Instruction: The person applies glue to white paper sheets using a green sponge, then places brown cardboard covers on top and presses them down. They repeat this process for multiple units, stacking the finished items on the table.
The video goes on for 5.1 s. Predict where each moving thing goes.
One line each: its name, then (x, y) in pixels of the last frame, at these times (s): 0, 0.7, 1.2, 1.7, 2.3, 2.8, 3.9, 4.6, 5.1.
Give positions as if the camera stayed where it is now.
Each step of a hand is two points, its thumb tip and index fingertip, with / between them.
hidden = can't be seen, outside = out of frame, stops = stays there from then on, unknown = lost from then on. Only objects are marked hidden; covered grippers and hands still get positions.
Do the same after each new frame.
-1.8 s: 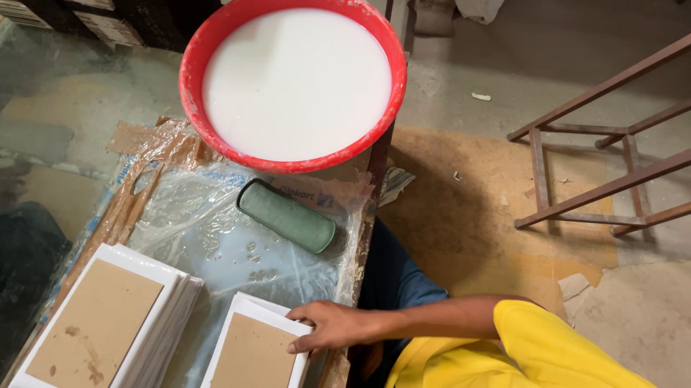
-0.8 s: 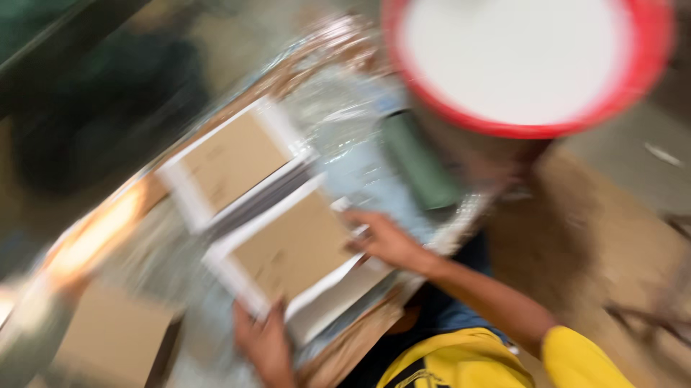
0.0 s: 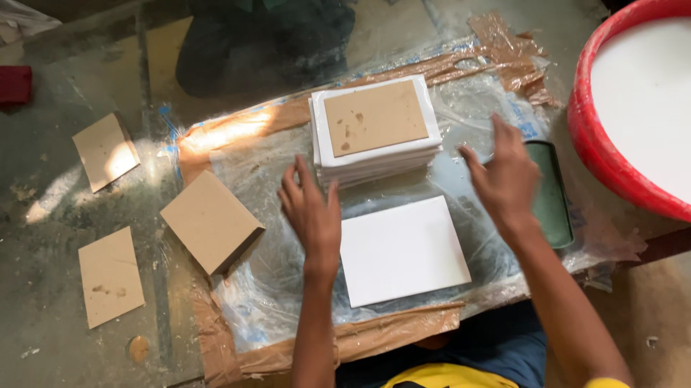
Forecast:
green glue brush: (547, 194) (493, 176) (465, 210) (325, 219) (470, 164) (461, 129) (510, 180) (461, 213) (362, 238)
left hand: (339, 190)/(304, 163) (362, 288)/(350, 250) (352, 278)/(341, 244) (345, 281)/(352, 259) (350, 286)/(352, 261) (360, 287)/(361, 267) (357, 289)/(359, 268) (348, 293)/(359, 259) (510, 310)/(505, 277)
right hand: (459, 159)/(494, 123) (478, 205)/(502, 181) (462, 243)/(467, 210) (346, 245)/(326, 219) (474, 195)/(471, 165) (468, 153)/(471, 128) (501, 215)/(512, 187) (461, 254)/(463, 222) (359, 282)/(370, 232)

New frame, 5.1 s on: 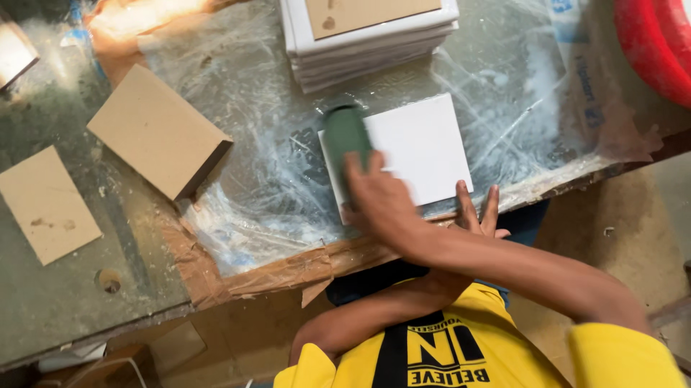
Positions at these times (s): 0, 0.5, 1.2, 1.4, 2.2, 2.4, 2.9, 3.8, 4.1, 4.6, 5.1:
green glue brush: (350, 156) (529, 26) (551, 51) stops
brown cardboard cover: (158, 131) (158, 131) (94, 89) (93, 95) (395, 186) (399, 161) (389, 149) stops
left hand: (507, 228)/(510, 195) (221, 159)/(183, 168) (147, 111)/(139, 119) (153, 107)/(146, 118) (348, 225)/(354, 204) (361, 213)/(372, 193) (365, 203)/(376, 186) (360, 212)/(375, 187) (357, 213)/(374, 190) (355, 214)/(376, 187) (361, 201)/(370, 184)
right hand: (346, 204)/(358, 146) (498, 91)/(519, 47) (459, 173)/(457, 129) (452, 180)/(444, 143) (483, 178)/(467, 146) (464, 178)/(463, 135) (447, 158)/(446, 134) (437, 166)/(438, 141) (436, 168)/(437, 140) (441, 164)/(441, 138) (439, 160)/(438, 139)

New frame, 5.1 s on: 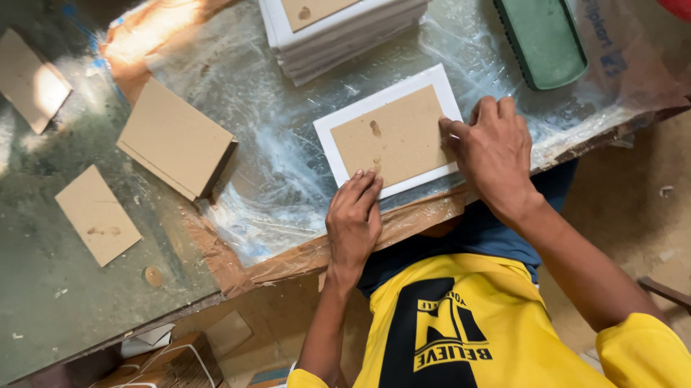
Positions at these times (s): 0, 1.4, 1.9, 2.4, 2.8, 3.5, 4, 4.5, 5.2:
left hand: (370, 195)/(377, 177) (335, 125)/(317, 118) (344, 124)/(326, 116) (344, 121)/(323, 121) (340, 123)/(317, 119) (341, 133)/(317, 115) (351, 169)/(327, 147) (354, 170)/(343, 151) (337, 194)/(339, 188)
right hand: (445, 146)/(442, 125) (400, 165)/(396, 126) (400, 159)/(397, 119) (400, 155)/(394, 115) (396, 150)/(391, 109) (393, 152)/(389, 110) (391, 154)/(390, 113) (389, 155)/(388, 117) (389, 152)/(384, 116)

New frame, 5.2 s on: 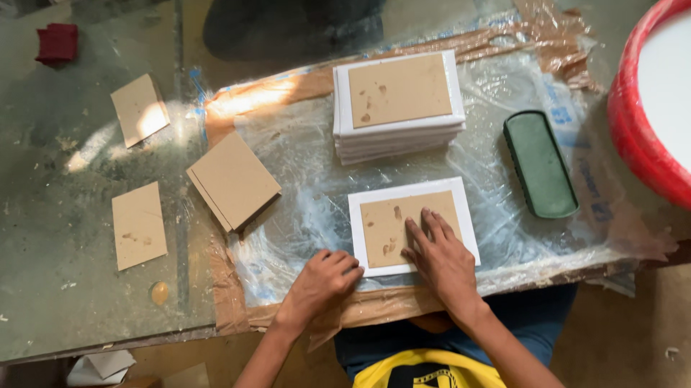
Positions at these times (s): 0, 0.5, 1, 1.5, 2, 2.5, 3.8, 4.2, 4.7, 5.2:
green glue brush: (541, 164) (541, 164) (541, 164) (541, 164) (541, 164) (541, 164) (541, 164) (541, 164) (541, 164) (547, 178)
white paper sheet: (412, 227) (412, 227) (412, 227) (412, 227) (404, 233) (406, 237) (416, 236) (413, 227) (393, 104) (400, 105)
brown cardboard cover: (410, 228) (410, 228) (410, 228) (410, 228) (410, 228) (405, 237) (415, 236) (412, 227) (393, 102) (401, 104)
left hand: (351, 277)/(355, 272) (352, 274)/(353, 273) (357, 276)/(354, 274) (354, 275)/(353, 275) (360, 279)/(360, 270) (376, 250)/(358, 220) (382, 260)/(363, 224) (376, 247)/(361, 190) (367, 119)/(329, 84) (372, 261)/(371, 220)
right hand: (406, 252)/(409, 220) (404, 257)/(409, 228) (403, 258)/(406, 228) (404, 260)/(406, 229) (406, 261)/(406, 231) (414, 265)/(415, 230) (467, 250)/(460, 238) (448, 243)/(458, 185) (425, 113)/(444, 89) (544, 218)/(560, 179)

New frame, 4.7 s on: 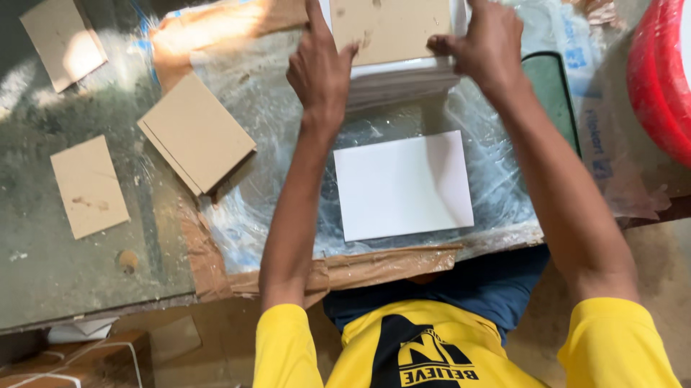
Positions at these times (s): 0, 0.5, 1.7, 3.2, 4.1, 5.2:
green glue brush: (553, 108) (568, 122) outside (507, 136) (599, 117) (304, 188)
white paper sheet: (391, 22) (384, 71) stops
brown cardboard cover: (391, 19) (374, 67) stops
left hand: (355, 43)/outside (364, 219)/(362, 174) (361, 229)/(357, 184) (362, 224)/(358, 180) (362, 222)/(358, 179) (483, 262)/(491, 237)
right hand: (432, 35)/(459, 1) (556, 169)/(582, 124) outside (488, 174)/(503, 136) (564, 152)/(591, 123) (305, 236)/(318, 173)

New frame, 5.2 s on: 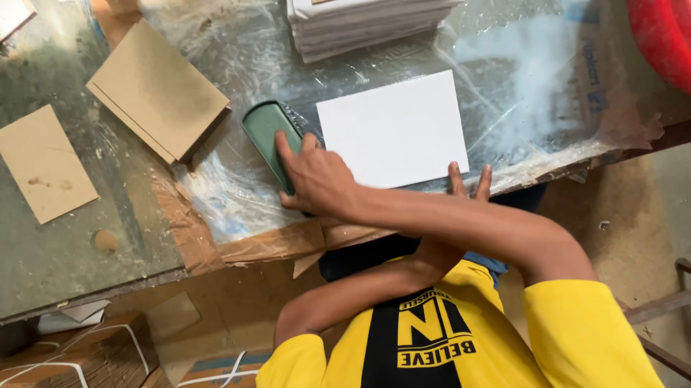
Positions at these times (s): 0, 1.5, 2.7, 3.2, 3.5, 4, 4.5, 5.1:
green glue brush: (279, 151) (543, 51) stops
white paper sheet: (393, 133) (393, 133) (393, 133) (393, 133) (393, 132) (381, 140) (384, 143) (389, 21)
brown cardboard cover: (159, 89) (397, 135) (395, 136) (395, 136) (395, 136) (380, 146) (382, 148) (387, 29)
left hand: (475, 207)/(483, 179) (367, 191)/(378, 165) (351, 138)/(323, 109) (344, 136)/(325, 132) (341, 137)/(326, 131) (360, 177)/(321, 134) (351, 174)/(317, 129) (349, 66)/(309, 20)
right hand: (288, 203)/(292, 133) (453, 159)/(454, 131) (396, 162)/(390, 128) (394, 161)/(390, 127) (392, 158)/(393, 126) (431, 164)/(430, 146) (433, 152)/(437, 122) (437, 42)/outside

